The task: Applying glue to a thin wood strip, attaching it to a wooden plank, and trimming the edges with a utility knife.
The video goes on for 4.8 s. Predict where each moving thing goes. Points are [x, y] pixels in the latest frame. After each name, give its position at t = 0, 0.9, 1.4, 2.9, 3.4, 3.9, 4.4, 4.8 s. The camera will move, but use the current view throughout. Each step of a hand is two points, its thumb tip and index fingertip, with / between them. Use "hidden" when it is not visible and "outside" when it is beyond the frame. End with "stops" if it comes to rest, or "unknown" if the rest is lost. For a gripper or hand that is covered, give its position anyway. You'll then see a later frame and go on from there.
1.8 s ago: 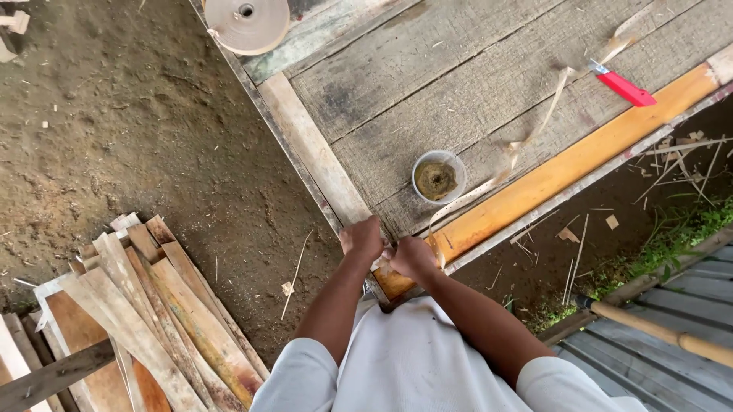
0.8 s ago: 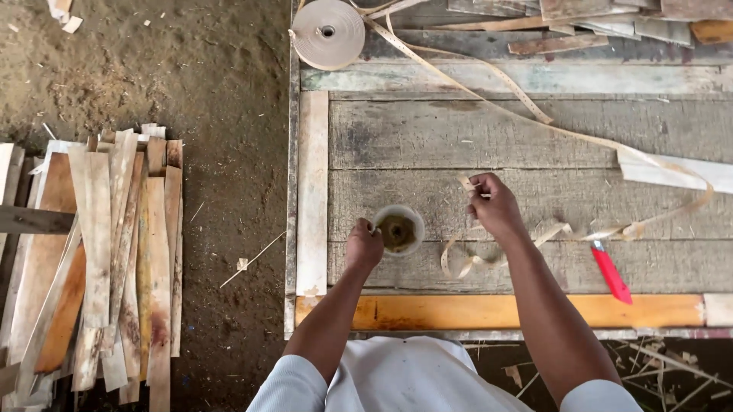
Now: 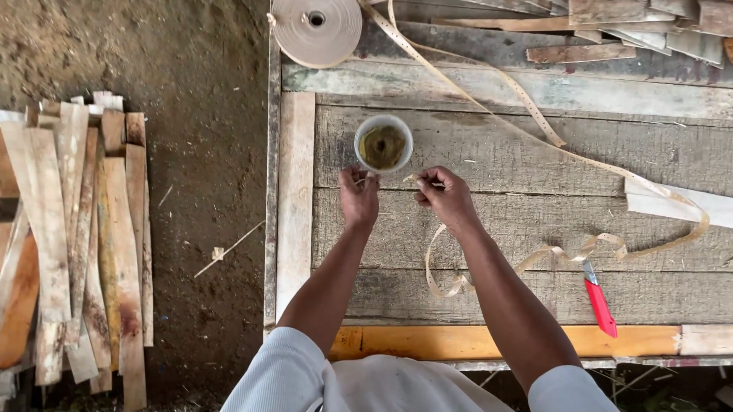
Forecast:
plastic cup with brown sponge: [384, 144] [389, 129] stops
long perforated tan tape strip: [555, 252] [539, 242] [540, 221] [537, 177] [524, 188] [525, 191] [526, 192] [528, 200]
left hand: [367, 175]/[357, 170] [377, 169]/[373, 171] [330, 102]/[305, 103] [351, 124]/[346, 103] [375, 168]/[377, 144] [370, 169]/[377, 150] [374, 164]/[380, 147] [374, 172]/[381, 149]
right hand: [419, 182]/[419, 178] [405, 180]/[402, 175] [388, 118]/[389, 108] [413, 115]/[413, 91] [383, 171]/[382, 156] [379, 175]/[381, 169] [398, 176]/[398, 176] [423, 175]/[419, 164]

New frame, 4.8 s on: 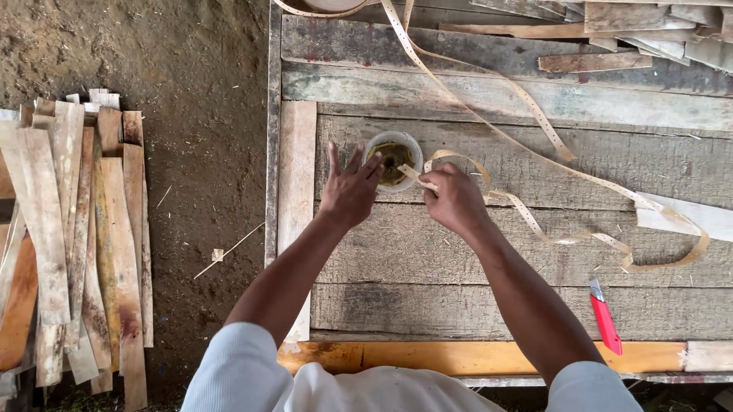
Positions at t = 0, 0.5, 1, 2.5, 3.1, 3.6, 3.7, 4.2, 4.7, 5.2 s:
long perforated tan tape strip: [536, 229] [528, 218] [508, 214] stops
left hand: [375, 190]/[382, 167] [341, 172]/[346, 167] [293, 132]/[290, 104] [310, 124]/[306, 98] [323, 138]/[308, 97] [316, 131]/[295, 81] [315, 128]/[298, 88] [318, 123]/[304, 86] [303, 122]/[297, 84] [305, 111]/[289, 79]
right hand: [426, 195]/[422, 183] [345, 154]/[342, 146] [307, 115]/[303, 111] [320, 120]/[318, 110] [320, 121]/[324, 115] [324, 133]/[309, 105] [321, 136]/[307, 107] [331, 143]/[310, 110] [318, 139]/[307, 106] [362, 159]/[357, 135]

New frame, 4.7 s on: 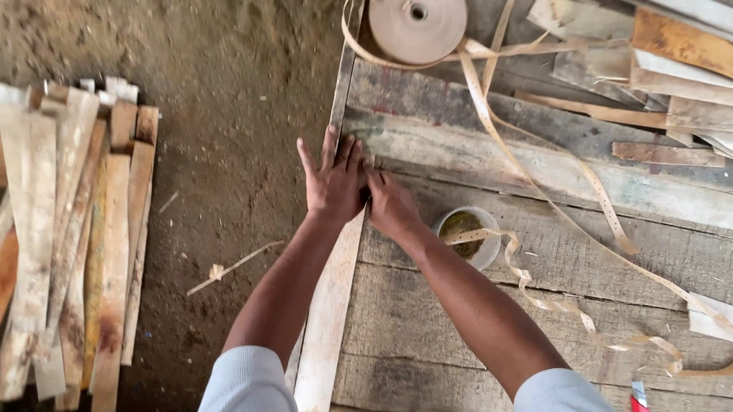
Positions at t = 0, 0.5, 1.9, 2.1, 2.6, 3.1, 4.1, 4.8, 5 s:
long perforated tan tape strip: [558, 306] [558, 306] [588, 316] [598, 320] [599, 318] [600, 320] [594, 321] [556, 279] [643, 351]
left hand: [361, 184]/[359, 142] [369, 177]/[357, 140] [454, 237]/[449, 226] [465, 235]/[452, 216] [457, 225]/[441, 189] [480, 200]/[444, 168] [473, 233]/[471, 160] [476, 232]/[472, 166] [423, 188]/[417, 172]
right hand: [370, 199]/[365, 164] [427, 240]/[423, 212] [472, 221]/[475, 218] [470, 219]/[472, 217] [480, 218]/[477, 217] [474, 215]/[472, 215] [464, 220]/[471, 216] [538, 192]/[542, 186] [485, 189]/[483, 191]

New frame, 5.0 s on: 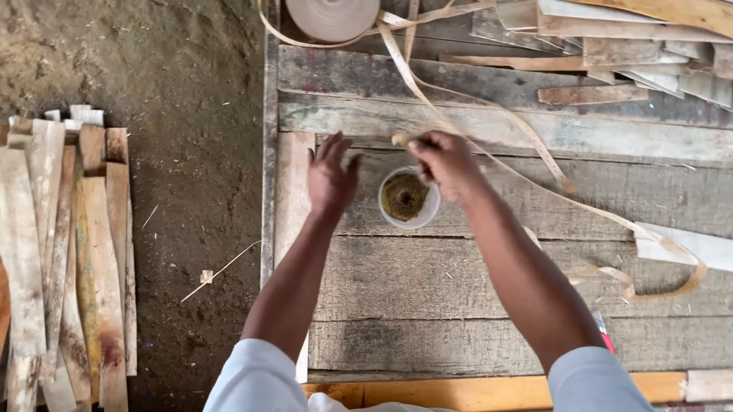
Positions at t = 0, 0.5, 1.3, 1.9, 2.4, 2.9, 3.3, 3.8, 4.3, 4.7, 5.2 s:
long perforated tan tape strip: [573, 271] [490, 270] [474, 251] [480, 251] [482, 254] [482, 250] [485, 253] [484, 250] [481, 248] [481, 245] [491, 239]
left hand: [362, 154]/[354, 140] [265, 141]/[262, 129] [269, 156]/[300, 125] [277, 135]/[301, 126] [292, 140]/[302, 128] [285, 138]/[298, 125] [286, 135]/[296, 122] [286, 136]/[294, 124] [281, 134]/[297, 132] [288, 139]/[302, 132] [278, 129]/[288, 122]
right hand: [411, 144]/[412, 148] [299, 151]/[291, 158] [291, 147]/[280, 147] [286, 147]/[278, 156] [287, 151]/[278, 159] [281, 147]/[282, 158] [278, 149]/[281, 159] [278, 146]/[283, 158] [276, 152]/[278, 158] [283, 158]/[282, 164] [305, 136]/[320, 134]

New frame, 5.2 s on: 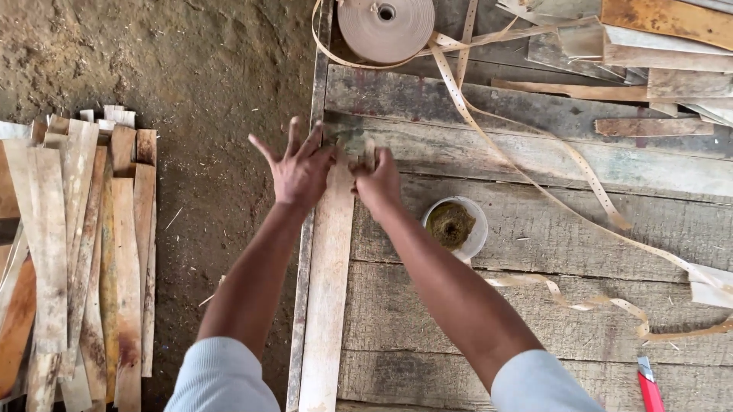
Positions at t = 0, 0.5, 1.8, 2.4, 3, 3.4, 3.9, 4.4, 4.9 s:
plastic cup with brown sponge: [455, 228] [455, 228] [455, 228] [455, 228] [457, 237] [491, 324] [481, 322] stops
long perforated tan tape strip: [550, 286] [545, 292] [576, 314] [644, 337] [613, 333] [639, 333] [651, 389] [681, 397] [723, 360]
left hand: [324, 154]/[335, 147] [347, 187]/[340, 158] [352, 189]/[339, 167] [388, 214]/[376, 197] [433, 251]/[410, 233] [462, 341]/[440, 316] outside outside [629, 394]/[622, 394]
right hand: [352, 163]/[366, 160] [339, 139]/[362, 127] [348, 138]/[364, 128] [508, 221]/[512, 211] [535, 385]/[546, 357] [548, 399]/[546, 386] outside outside outside

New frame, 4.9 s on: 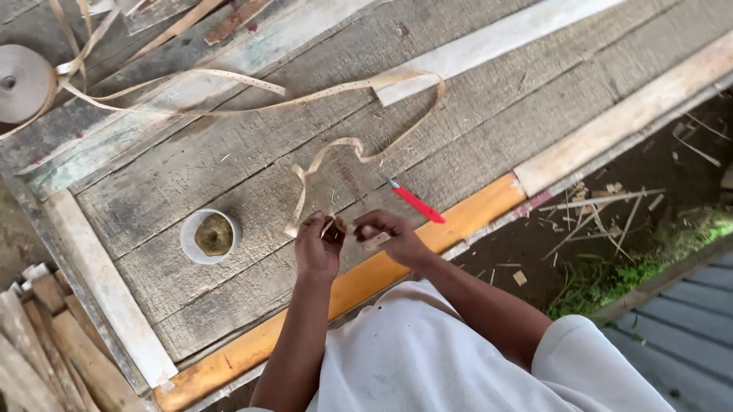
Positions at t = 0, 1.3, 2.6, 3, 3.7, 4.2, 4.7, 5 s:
long perforated tan tape strip: [344, 142] [299, 173] [271, 153] [263, 160] outside [82, 47] [75, 38] [77, 36]
left hand: [321, 214]/[319, 218] [316, 191]/[314, 198] [279, 166]/[280, 168] [253, 156]/[265, 164] [46, 19]/[54, 24] [162, 82]/[129, 57] [108, 86]/[104, 94] [94, 66]/[91, 93]
right hand: [361, 227]/[354, 222] [328, 195]/[319, 186] [278, 156]/[283, 149] [271, 184]/[268, 162] unknown

